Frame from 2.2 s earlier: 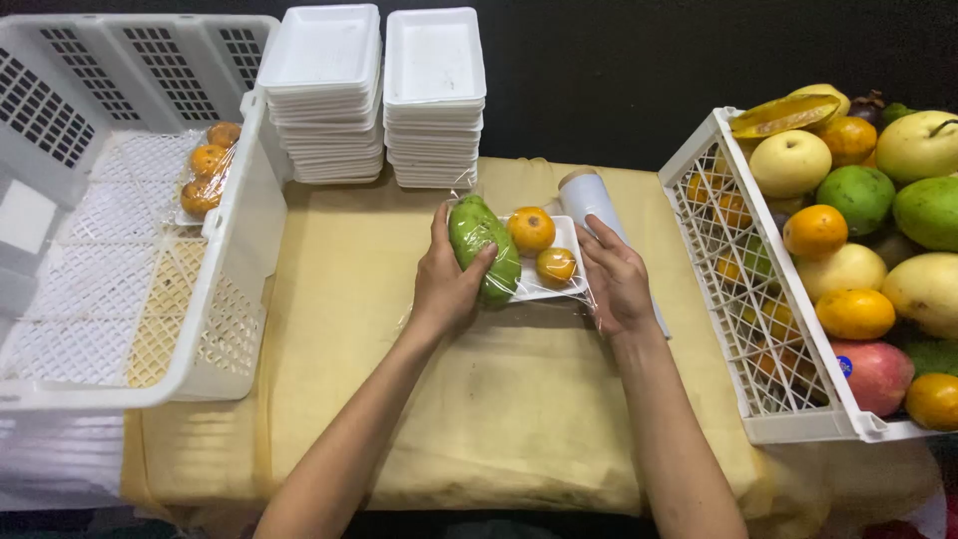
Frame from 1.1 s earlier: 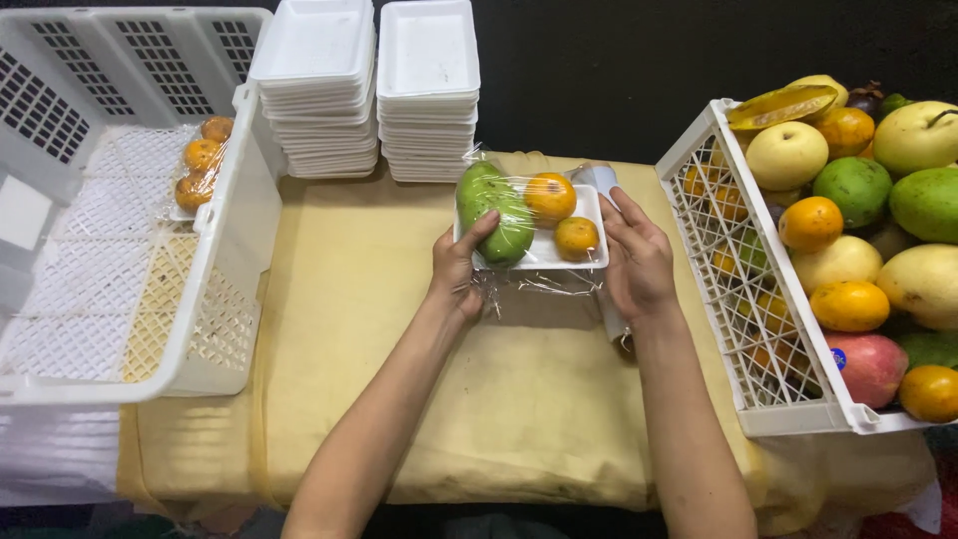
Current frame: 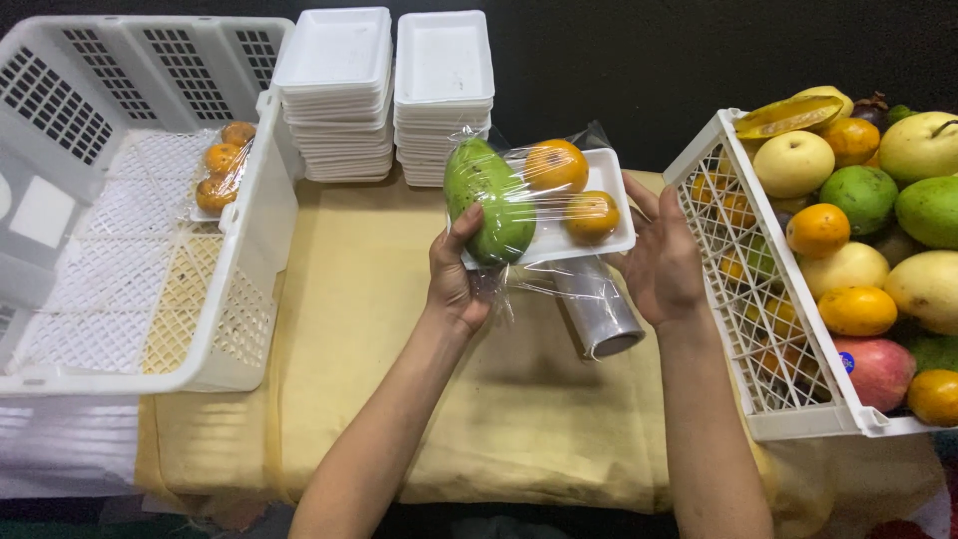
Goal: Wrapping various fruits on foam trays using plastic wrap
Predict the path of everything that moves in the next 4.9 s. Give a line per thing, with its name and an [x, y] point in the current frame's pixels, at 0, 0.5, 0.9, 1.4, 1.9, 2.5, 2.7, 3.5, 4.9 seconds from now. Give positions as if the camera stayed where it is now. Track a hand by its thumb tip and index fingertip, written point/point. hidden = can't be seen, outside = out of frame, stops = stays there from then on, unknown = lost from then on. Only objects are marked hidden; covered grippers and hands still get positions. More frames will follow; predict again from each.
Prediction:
white foam tray with a green mango and two oranges: [542, 207] [537, 194] [525, 184] [532, 205] [523, 212] [532, 213] [536, 220] [597, 226] [574, 279]
roll of plastic wrap: [590, 284] [547, 285] [514, 291] [502, 300] [518, 299] [503, 296] [502, 293] [460, 278] [414, 267]
left hand: [482, 204]/[487, 203] [472, 190]/[484, 183] [455, 183]/[471, 171] [416, 194]/[481, 175] [431, 206]/[484, 187] [451, 221]/[495, 209] [442, 217]/[478, 202] [457, 256]/[429, 227] [407, 242]/[402, 206]
right hand: [676, 186]/[618, 174] [598, 170]/[589, 159] [559, 187]/[592, 120] [581, 201]/[606, 153] [574, 214]/[591, 171] [594, 223]/[561, 197] [602, 225]/[567, 203] [682, 232]/[644, 202] [612, 277]/[629, 259]

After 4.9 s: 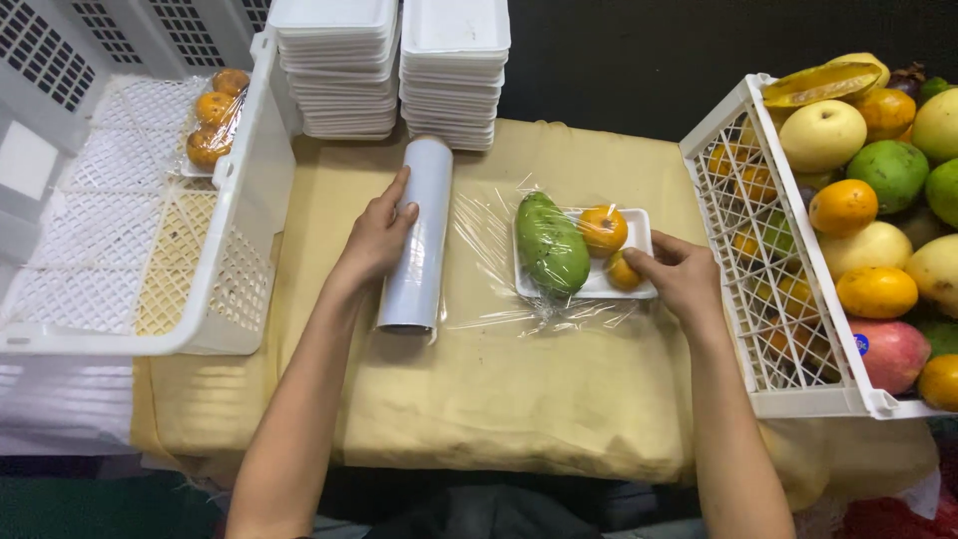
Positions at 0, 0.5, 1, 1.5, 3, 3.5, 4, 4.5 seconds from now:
roll of plastic wrap: [418, 235] [415, 236] [414, 237] [414, 237] [433, 195] [551, 169] [667, 193] [665, 235]
left hand: [411, 208]/[406, 169] [429, 218]/[405, 174] [423, 216]/[401, 174] [427, 217]/[404, 176] [419, 156]/[412, 120] [528, 112]/[507, 82] [551, 226]/[504, 194] [562, 242]/[511, 221]
right hand: [623, 252]/[641, 234] [438, 327]/[437, 321] [444, 312]/[441, 325] [438, 338]/[444, 338] [474, 281]/[459, 266] [545, 145]/[543, 164] [667, 185]/[654, 197] [674, 211]/[648, 224]

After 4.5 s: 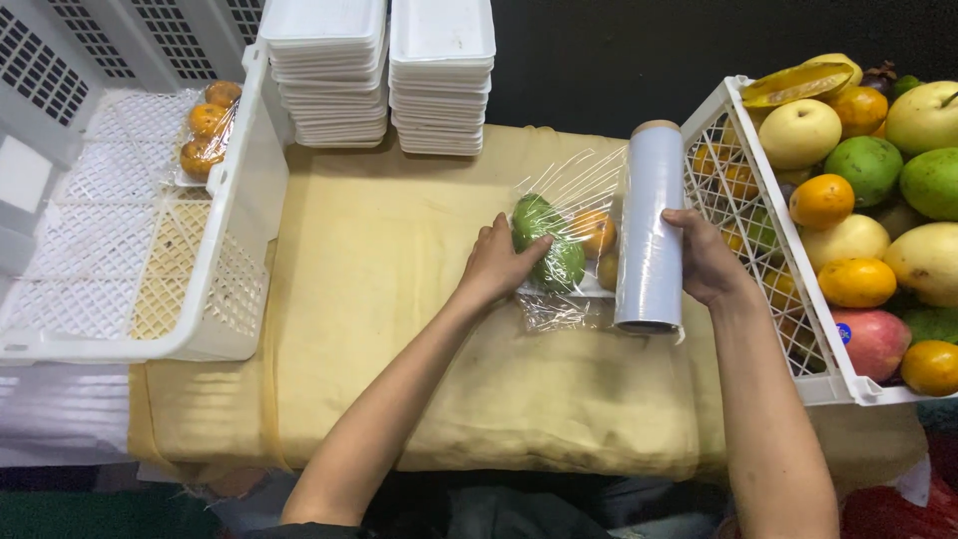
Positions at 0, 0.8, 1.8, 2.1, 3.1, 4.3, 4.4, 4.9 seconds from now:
white foam tray with a green mango and two oranges: [575, 253] [548, 242] [459, 249] stops
roll of plastic wrap: [651, 228] [631, 219] [530, 205] [561, 202] [619, 234] [638, 238] stops
left hand: [551, 237]/[502, 219] [523, 229]/[480, 206] [475, 237]/[461, 193] [479, 242]/[463, 193] [487, 253]/[468, 204] [485, 256]/[463, 201] [494, 251]/[472, 186] [577, 219]/[594, 207]
right hand: [658, 203]/[634, 218] [641, 197]/[619, 206] [532, 183]/[525, 208] [545, 190]/[545, 205] [599, 202]/[628, 180] [636, 216]/[644, 193] [637, 217]/[641, 191] [642, 232]/[630, 206]

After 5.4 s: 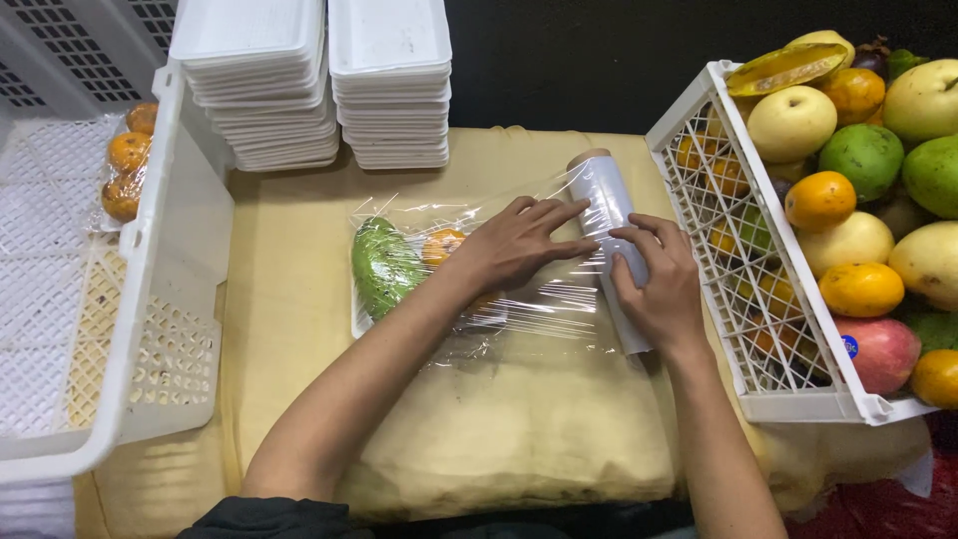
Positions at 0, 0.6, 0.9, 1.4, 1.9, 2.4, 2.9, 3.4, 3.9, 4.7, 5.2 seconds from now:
left hand: [551, 247]/[591, 246] [542, 250]/[576, 239] [542, 244]/[572, 235] [578, 245]/[587, 232] [600, 286]/[590, 265] [611, 321]/[594, 285] [597, 336]/[594, 329] [589, 342]/[603, 356] [592, 249]/[601, 227] [566, 201]/[574, 203] [569, 207]/[589, 207]
right hand: [618, 256]/[614, 232] [593, 279]/[592, 258] [587, 281]/[591, 266] [620, 242]/[625, 213] [605, 237]/[626, 196] [601, 239]/[623, 197] [597, 240]/[620, 196] [602, 239]/[622, 197] [614, 230]/[624, 199] [615, 231]/[627, 197] [615, 233]/[618, 192]

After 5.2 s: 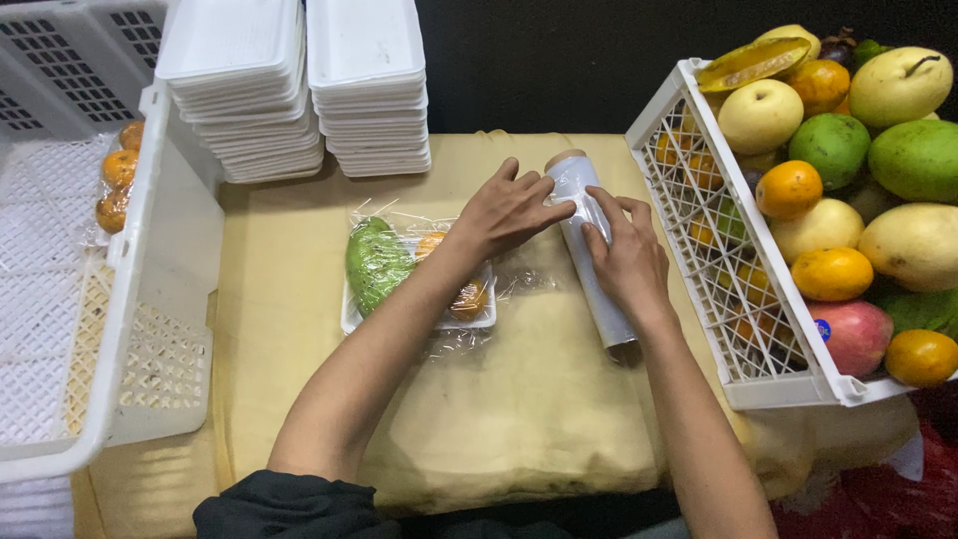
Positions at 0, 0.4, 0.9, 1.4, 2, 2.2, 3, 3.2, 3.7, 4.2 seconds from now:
roll of plastic wrap: [596, 249] [592, 250] [594, 251] [600, 250] [589, 252] [587, 253] [660, 254] [664, 262] [673, 268] [673, 268]
left hand: [545, 205]/[563, 204] [538, 192]/[548, 204] [532, 194]/[542, 209] [549, 208]/[554, 197] [511, 170]/[520, 174] [496, 160]/[503, 166] [510, 142]/[510, 140] [520, 139]/[524, 135] [524, 147]/[527, 118] [499, 216]/[477, 222]
right hand: [589, 228]/[590, 189] [583, 230]/[569, 216] [592, 236]/[561, 243] [604, 229]/[595, 189] [580, 236]/[572, 202] [577, 236]/[569, 203] [644, 246]/[652, 200] [644, 265]/[643, 217] [503, 230]/[506, 225] [554, 281]/[555, 280]

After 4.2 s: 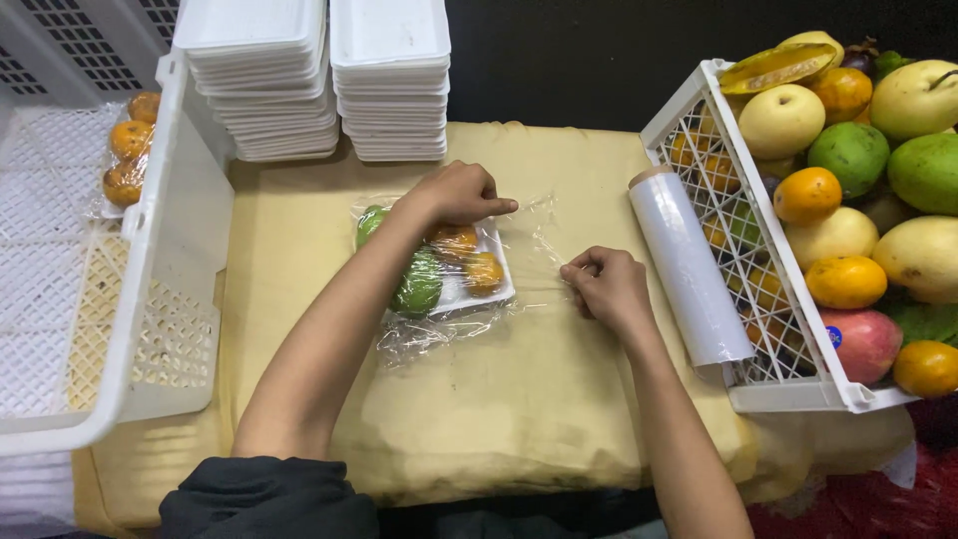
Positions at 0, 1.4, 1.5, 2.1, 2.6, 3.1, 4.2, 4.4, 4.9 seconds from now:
white foam tray with a green mango and two oranges: [436, 266] [457, 253] [470, 242] [491, 236] [477, 243] [477, 259] [485, 275] [482, 279] [491, 289]
left hand: [515, 207]/[491, 212] [484, 122]/[473, 129] [480, 94]/[464, 116] [432, 115]/[438, 132] [451, 102]/[449, 117] [477, 137]/[473, 145] [461, 190]/[449, 200] [451, 215]/[449, 224] [467, 229]/[483, 210]
right hand: [567, 275]/[567, 274] [539, 221]/[575, 198] [556, 205]/[595, 184] [576, 187]/[597, 166] [563, 192]/[576, 172] [554, 222]/[574, 192] [498, 234]/[512, 192] [497, 246]/[503, 228] [521, 223]/[528, 233]

